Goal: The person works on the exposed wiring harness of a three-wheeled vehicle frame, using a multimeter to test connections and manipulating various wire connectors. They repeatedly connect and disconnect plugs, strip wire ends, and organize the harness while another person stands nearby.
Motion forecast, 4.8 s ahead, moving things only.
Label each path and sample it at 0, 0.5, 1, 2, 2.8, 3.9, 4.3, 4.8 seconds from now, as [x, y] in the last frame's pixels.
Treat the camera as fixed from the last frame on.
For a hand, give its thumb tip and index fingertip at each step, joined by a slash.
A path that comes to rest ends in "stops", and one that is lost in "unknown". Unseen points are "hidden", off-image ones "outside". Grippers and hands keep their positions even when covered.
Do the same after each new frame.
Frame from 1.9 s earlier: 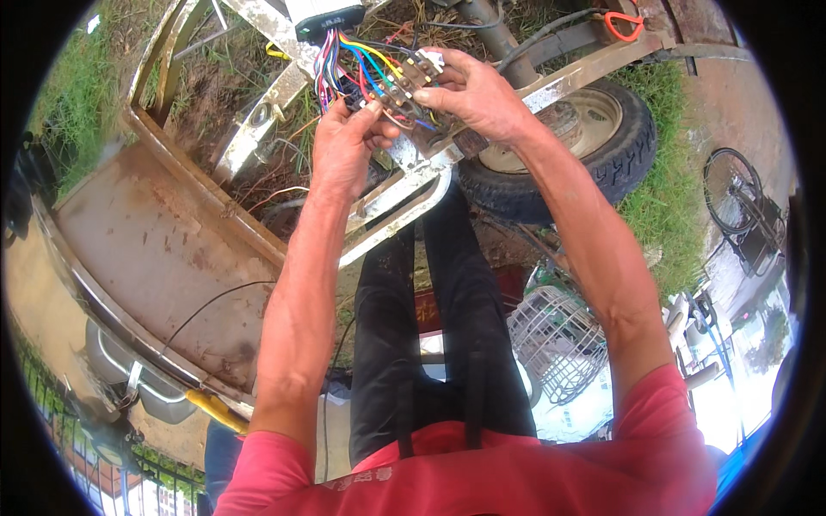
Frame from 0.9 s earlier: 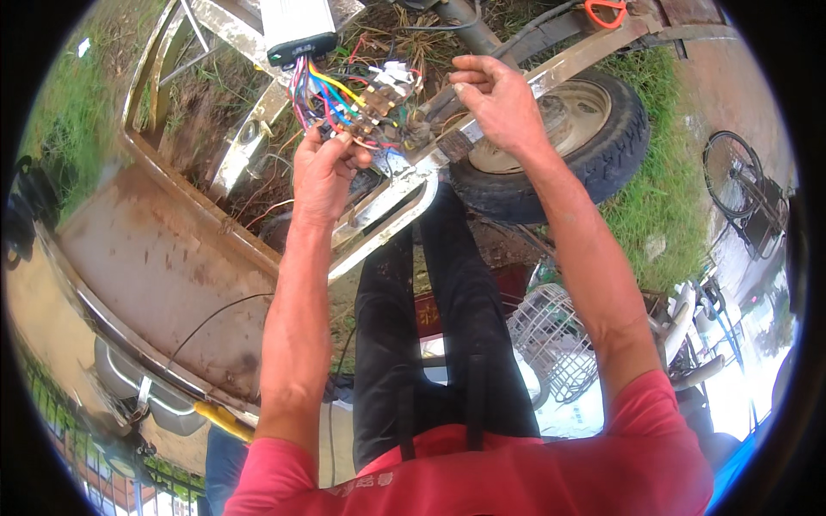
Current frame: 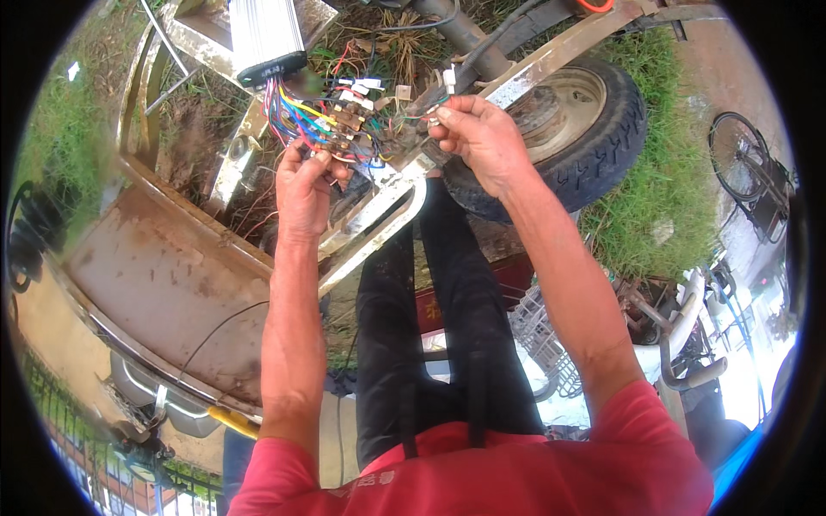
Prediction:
brown terminal block: [345, 129] [343, 133] [339, 139] [345, 139] [350, 137] [362, 126] stops
white plug with short wires: [449, 79] [447, 89] [423, 73] [405, 60] hidden hidden hidden hidden
left hand: [322, 156]/[324, 135] [323, 156]/[326, 137] [321, 160]/[323, 139] [324, 161]/[321, 137] [332, 162]/[327, 140] [342, 156]/[334, 138] stops
right hand: [441, 108]/[442, 109] [440, 118]/[435, 109] [431, 99]/[426, 94] [379, 56]/[381, 81] [349, 82]/[349, 100] [413, 52]/[408, 53] [430, 59]/[425, 54] [467, 80]/[461, 71]

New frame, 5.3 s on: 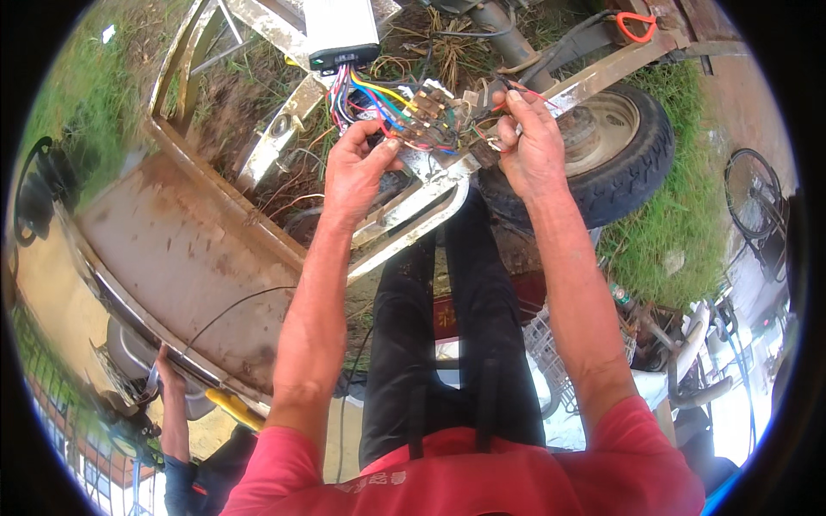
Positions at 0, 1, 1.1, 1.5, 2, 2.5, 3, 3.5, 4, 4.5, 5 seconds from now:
brown terminal block: [423, 116] [464, 95] [465, 94] [474, 94] [469, 98] [456, 95] stops
silver motor controller box: [341, 28] [348, 26] [348, 26] [348, 26] [348, 26] [352, 9] [353, 16] stops
multicolored wiring harness: [360, 99] [384, 85] [387, 82] [409, 72] [402, 72] [373, 59] [360, 61] [358, 64] [366, 75] [374, 80] [376, 66]
left hand: [396, 141]/[394, 127] [356, 164]/[351, 147] [382, 175]/[367, 151] [363, 172]/[364, 172] [389, 110]/[360, 78] [353, 73]/[358, 73] [333, 61]/[340, 70] [322, 60]/[319, 67] [322, 78]/[318, 65] [369, 128]/[367, 110] [374, 90]/[382, 85]
right hand: [512, 94]/[506, 86] [481, 88]/[465, 84] [483, 85]/[465, 82] [494, 84]/[472, 83] [487, 84]/[472, 82] [476, 90]/[467, 86] [472, 90]/[463, 84] [477, 94]/[468, 89] stops

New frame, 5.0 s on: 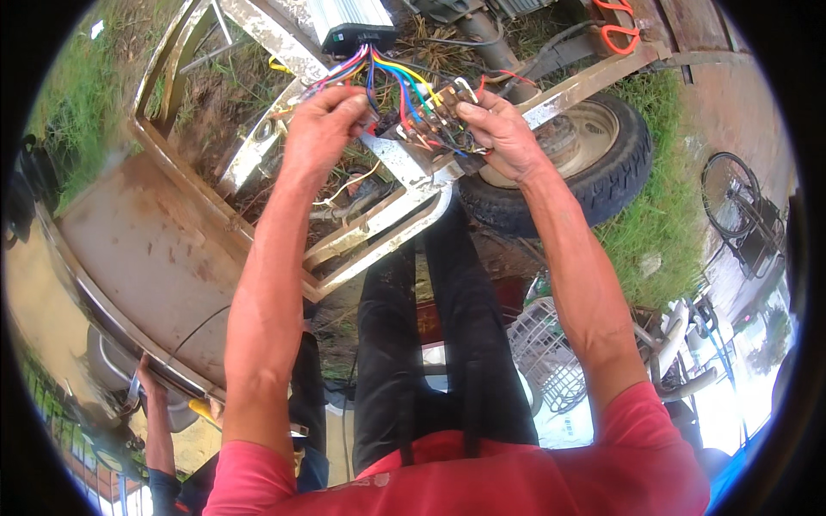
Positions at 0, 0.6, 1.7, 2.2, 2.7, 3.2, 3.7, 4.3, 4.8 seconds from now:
brown terminal block: [439, 106] [437, 105] [443, 105] [391, 117] [396, 113] [394, 115] [392, 115] [393, 123] [397, 121]
silver motor controller box: [351, 21] [357, 14] [367, 18] [325, 37] [322, 47] stops
multicolored wiring harness: [365, 72] [364, 59] [374, 59] [323, 94] [325, 92] [324, 95] [320, 95] [322, 100] [328, 98]
left hand: [362, 96]/[369, 92] [326, 70]/[340, 72] [302, 57]/[322, 53] [284, 110]/[295, 111] [285, 122]/[298, 118] [330, 129]/[330, 130] [302, 128]/[303, 132] [310, 159]/[309, 154] [359, 140]/[357, 134]
right hand: [461, 105]/[451, 99] [460, 105]/[453, 99] [463, 104]/[455, 95] [408, 112]/[409, 109] [407, 111]/[411, 111] [405, 114]/[409, 114] [403, 113]/[406, 116] [416, 122]/[411, 119] [419, 122]/[409, 121]

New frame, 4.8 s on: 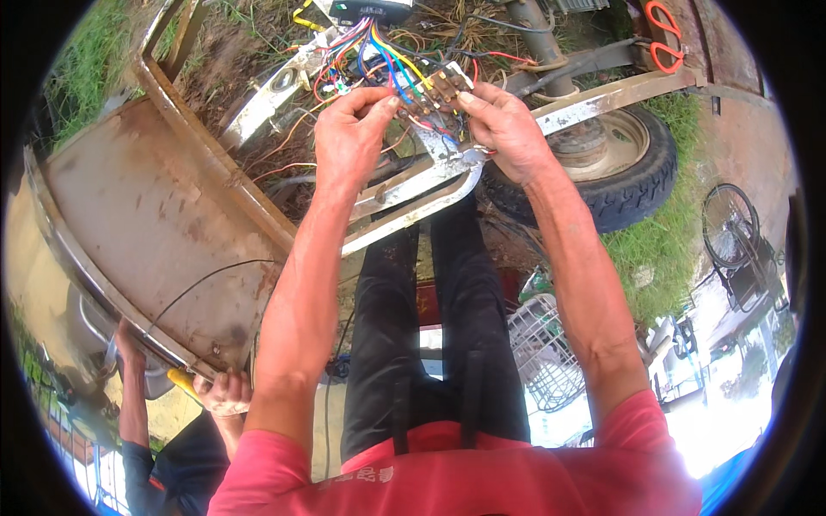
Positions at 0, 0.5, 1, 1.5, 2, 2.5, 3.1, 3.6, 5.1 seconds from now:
brown terminal block: [435, 89] [430, 90] [431, 90] [431, 89] [432, 89] [428, 87] [430, 78] [433, 69] [427, 70]
left hand: [392, 103]/[389, 96] [391, 96]/[390, 99] [424, 134]/[423, 133] [421, 131]/[425, 138] [426, 128]/[430, 132] [425, 123]/[423, 133] [428, 116]/[433, 123] [430, 122]/[435, 122] [434, 111]/[431, 119]
right hand: [461, 94]/[446, 92] [462, 93]/[449, 90] [465, 93]/[451, 91] [464, 91]/[450, 91] [463, 89]/[449, 96] [454, 103]/[460, 85] [454, 110]/[457, 64] [456, 92]/[463, 59] [450, 101]/[456, 68]

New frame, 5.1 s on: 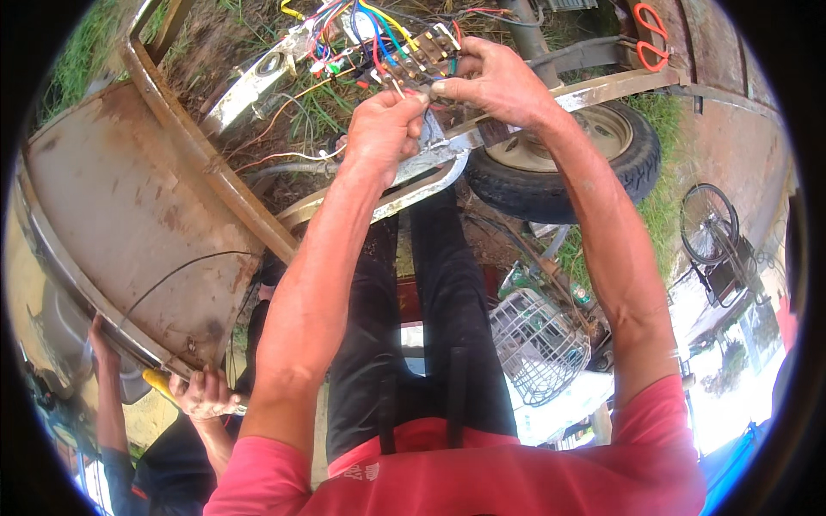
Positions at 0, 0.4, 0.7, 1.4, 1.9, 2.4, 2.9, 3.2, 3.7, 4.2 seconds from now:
left hand: [423, 98]/[420, 106] [423, 93]/[421, 99] [422, 95]/[418, 104] [422, 101]/[420, 106] [417, 98]/[414, 106] [399, 87]/[396, 99] stops
right hand: [441, 87]/[447, 57] [445, 86]/[446, 52] [442, 76]/[441, 57] [442, 57]/[434, 63] [441, 57]/[432, 62] [441, 54]/[431, 69] [451, 61]/[436, 63] [457, 71]/[434, 63] stops

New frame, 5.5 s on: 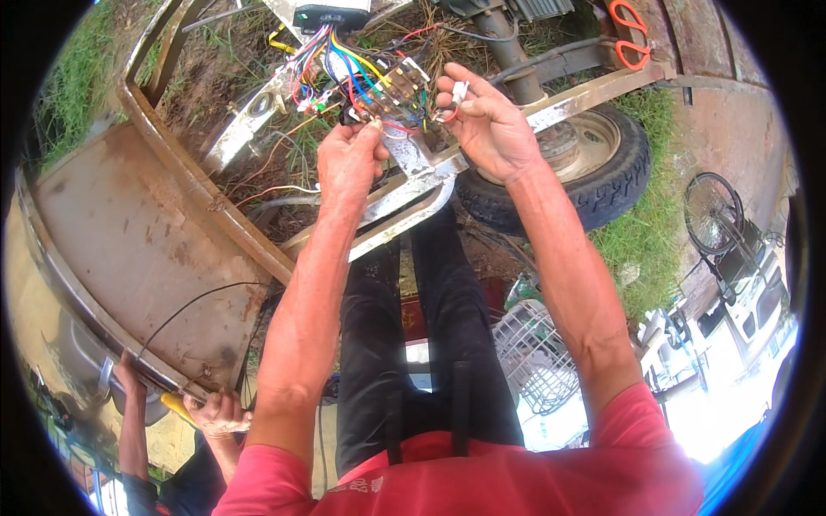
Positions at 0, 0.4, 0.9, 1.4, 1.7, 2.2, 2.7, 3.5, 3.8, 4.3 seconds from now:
silver motor controller box: [332, 13] [332, 13] [332, 13] [332, 13] [332, 13] [332, 13] [332, 13] outside [318, 1] [316, 10]
multicolored wiring harness: [323, 62] [322, 61] [321, 62] [323, 62] [321, 63] [338, 56] [335, 59] [331, 69] [320, 67] [313, 71]
white plug with short wires: [460, 90] [456, 102] [479, 94] [484, 106] [449, 64] stops
left hand: [378, 122]/[376, 132] [378, 122]/[374, 132] [378, 122]/[366, 131] [377, 122]/[366, 137] [377, 123]/[365, 137] [383, 123]/[369, 132] [386, 123]/[374, 131] [305, 70]/[306, 70] [294, 58]/[300, 62] [281, 64]/[303, 62]
right hand: [465, 98]/[448, 69] [452, 114]/[450, 85] [472, 103]/[471, 88] [480, 116]/[484, 99] [491, 89]/[503, 65] [327, 434]/[324, 410] [350, 72]/[358, 28] [361, 64]/[365, 41] [356, 66]/[360, 39] [333, 106]/[338, 90]

